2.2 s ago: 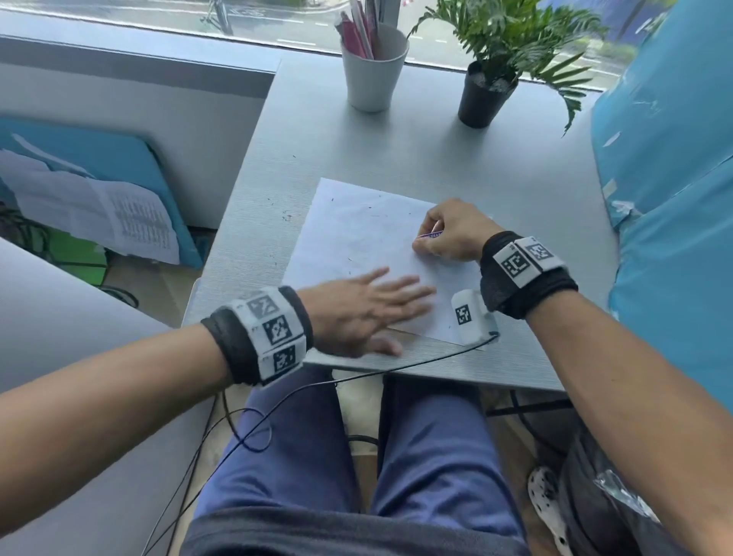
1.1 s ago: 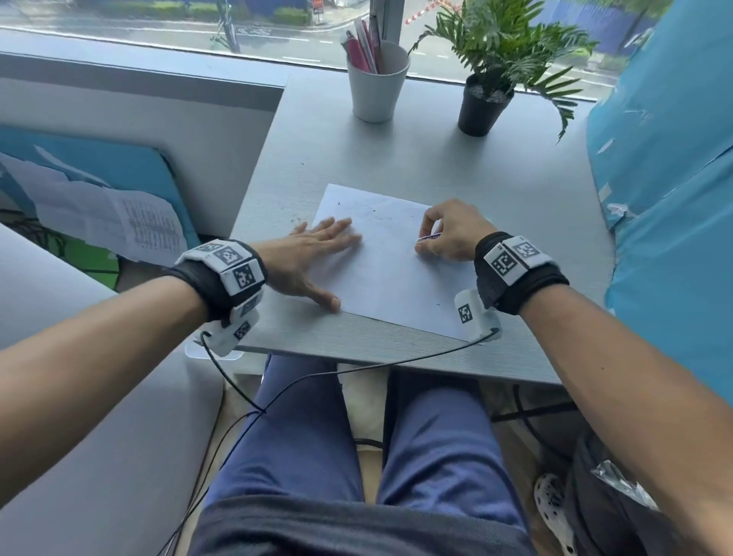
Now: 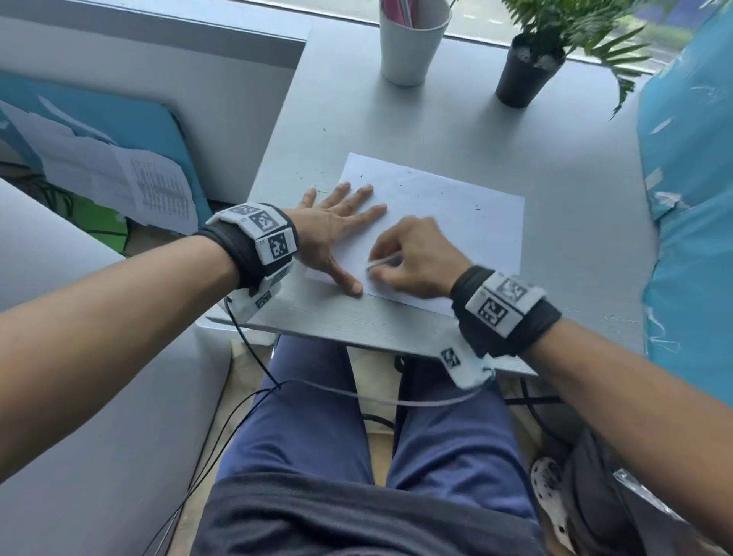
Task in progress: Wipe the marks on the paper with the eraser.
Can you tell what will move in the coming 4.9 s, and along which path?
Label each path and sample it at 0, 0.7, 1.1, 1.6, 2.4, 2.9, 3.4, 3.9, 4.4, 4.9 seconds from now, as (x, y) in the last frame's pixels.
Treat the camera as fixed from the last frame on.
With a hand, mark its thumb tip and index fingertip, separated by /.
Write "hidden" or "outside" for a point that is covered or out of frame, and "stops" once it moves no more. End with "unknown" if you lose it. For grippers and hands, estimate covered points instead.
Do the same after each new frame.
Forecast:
small white eraser: (381, 263) (400, 230) (388, 235) (393, 218) (372, 255) (378, 234) (392, 203) (360, 254) (376, 195) (358, 247)
left hand: (359, 296)/(382, 204) (363, 295)/(383, 203) (366, 294)/(381, 202) (365, 295)/(380, 202) (362, 298)/(377, 196) (365, 298)/(377, 196) (365, 297)/(376, 193) (364, 295)/(364, 183) stops
right hand: (375, 267)/(372, 265) (388, 241)/(389, 239) (382, 241)/(379, 241) (384, 227)/(385, 226) (368, 266)/(366, 266) (374, 241)/(374, 239) (382, 213)/(386, 214) (360, 267)/(361, 266) (370, 202)/(377, 203) (358, 263)/(365, 262)

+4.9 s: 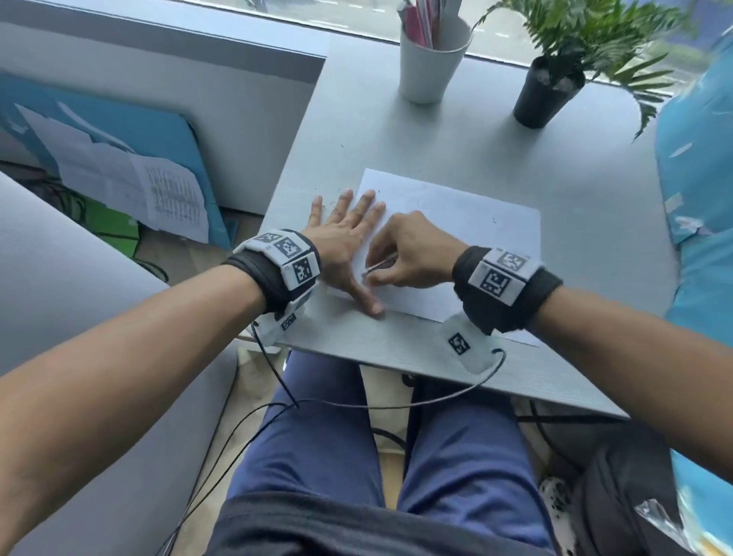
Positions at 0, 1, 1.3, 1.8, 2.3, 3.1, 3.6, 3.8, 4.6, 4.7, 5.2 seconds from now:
small white eraser: (377, 266) (467, 239) (467, 240) (466, 241) (466, 241) (448, 222) (424, 240) (419, 242) (428, 235) (441, 220) (422, 238)
left hand: (382, 315)/(379, 200) (385, 305)/(381, 204) (376, 224)/(366, 172) (402, 297)/(406, 226) (392, 260)/(381, 194) (411, 287)/(424, 210) (413, 290)/(423, 210) (417, 288)/(425, 207) (410, 273)/(426, 201) stops
right hand: (376, 282)/(383, 281) (454, 252)/(460, 250) (452, 252)/(459, 249) (452, 253)/(457, 249) (455, 252)/(460, 250) (437, 228)/(435, 228) (420, 246)/(418, 246) (419, 241)/(420, 245) (420, 237)/(419, 235) (432, 226)/(432, 225) (416, 245)/(417, 243)

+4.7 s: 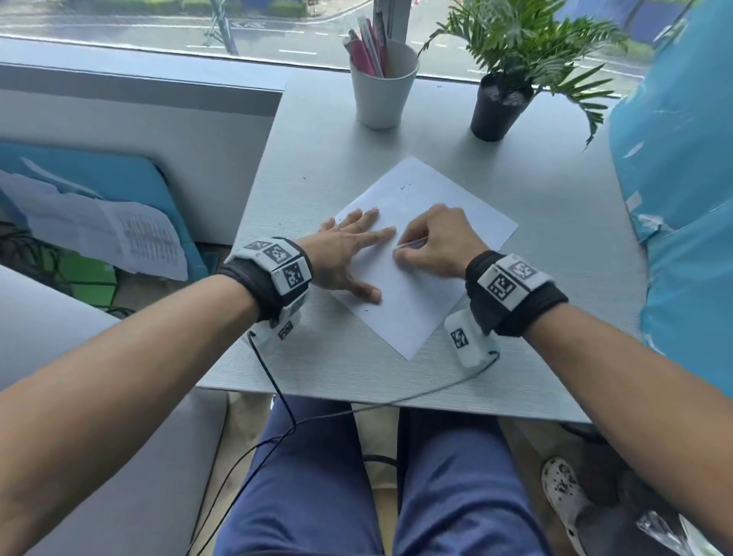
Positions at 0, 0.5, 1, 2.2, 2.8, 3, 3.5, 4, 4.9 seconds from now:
small white eraser: (408, 244) (389, 264) (394, 252) (384, 258) (381, 260) (410, 215) (392, 235) (438, 208) (446, 227)
left hand: (382, 299)/(392, 225) (385, 300)/(393, 224) (384, 300)/(388, 218) (384, 305)/(381, 213) (386, 306)/(377, 212) (387, 306)/(377, 212) (389, 306)/(377, 211) (388, 296)/(378, 213) (418, 364)/(430, 293)
right hand: (399, 251)/(399, 250) (385, 272)/(385, 269) (390, 260)/(388, 258) (383, 267)/(382, 267) (380, 270)/(385, 271) (402, 223)/(404, 223) (387, 246)/(392, 247) (425, 217)/(429, 216) (432, 238)/(436, 236)

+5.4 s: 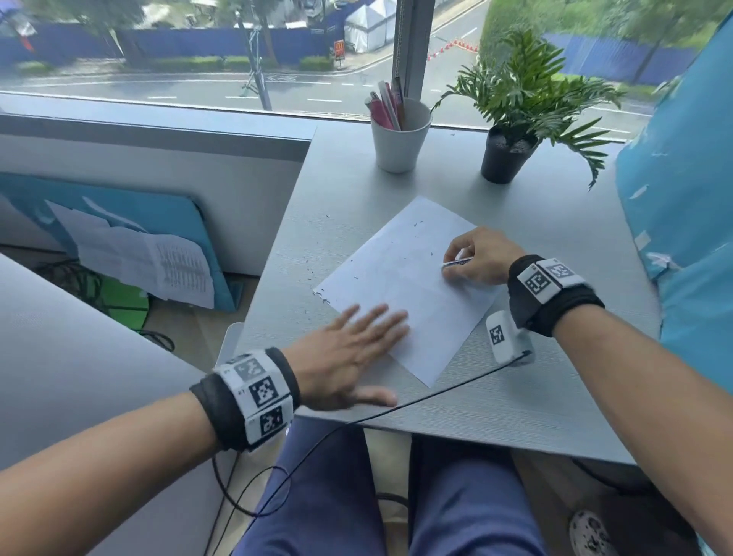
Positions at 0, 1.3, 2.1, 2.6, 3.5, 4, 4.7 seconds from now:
small white eraser: (456, 263) (448, 280) (468, 286) (443, 317) (454, 309) (444, 330) (446, 300)
white sheet of paper: (418, 281) (433, 261) (419, 266) stops
left hand: (395, 400)/(402, 322) (400, 311)/(397, 265) (441, 358)/(446, 281) (437, 359)/(442, 270) (440, 362)/(444, 272) stops
right hand: (444, 273)/(448, 270) (441, 285)/(443, 282) (457, 291)/(459, 285) (438, 322)/(442, 320) (452, 316)/(454, 313) (441, 336)/(441, 333) (443, 306)/(445, 305)

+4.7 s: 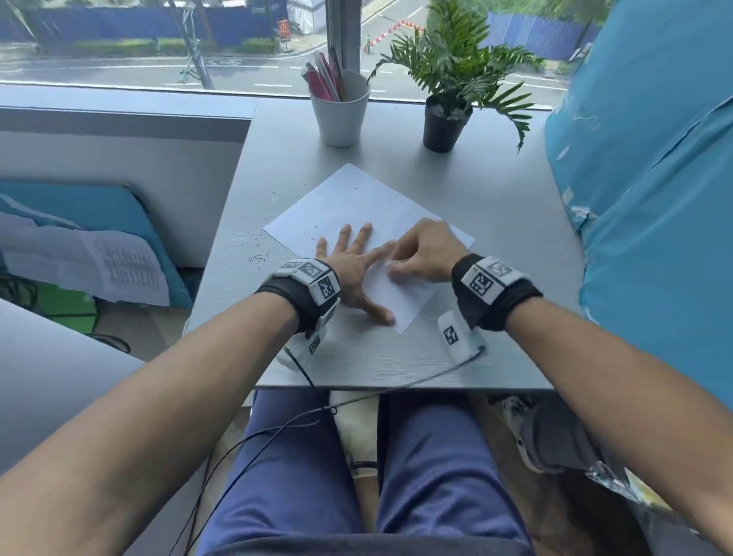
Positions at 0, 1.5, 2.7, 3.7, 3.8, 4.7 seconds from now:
small white eraser: (394, 263) (399, 247) (409, 229) (372, 240) (368, 247) (413, 225)
left hand: (392, 325)/(392, 240) (394, 325)/(375, 235) (412, 361)/(428, 302) (359, 306)/(352, 225) stops
right hand: (392, 269)/(394, 268) (393, 256)/(397, 255) (403, 234)/(410, 232) (365, 248)/(365, 245) (361, 253)/(360, 252) (404, 235)/(406, 232)

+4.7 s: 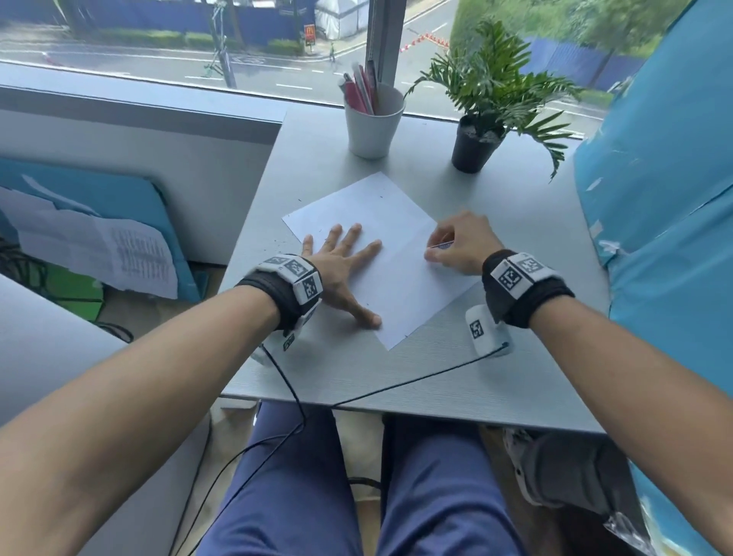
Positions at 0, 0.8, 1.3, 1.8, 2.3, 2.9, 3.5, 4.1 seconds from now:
small white eraser: (439, 245) (441, 276) (431, 270) (421, 264) (411, 258) (374, 230) (373, 237) (371, 253)
white sheet of paper: (385, 251) (403, 252) (407, 249) (411, 261) stops
left hand: (378, 326)/(379, 241) (401, 352)/(397, 290) (400, 315)/(385, 263) (390, 297)/(375, 248) (364, 302)/(364, 221) (364, 304)/(365, 218) (367, 304)/(366, 218) (368, 304)/(370, 220)
right hand: (429, 255)/(431, 252) (433, 283)/(442, 277) (431, 287)/(440, 277) (433, 299)/(445, 286) (413, 252)/(417, 261) (372, 233)/(371, 232) (368, 243)/(367, 241) (367, 256)/(368, 260)

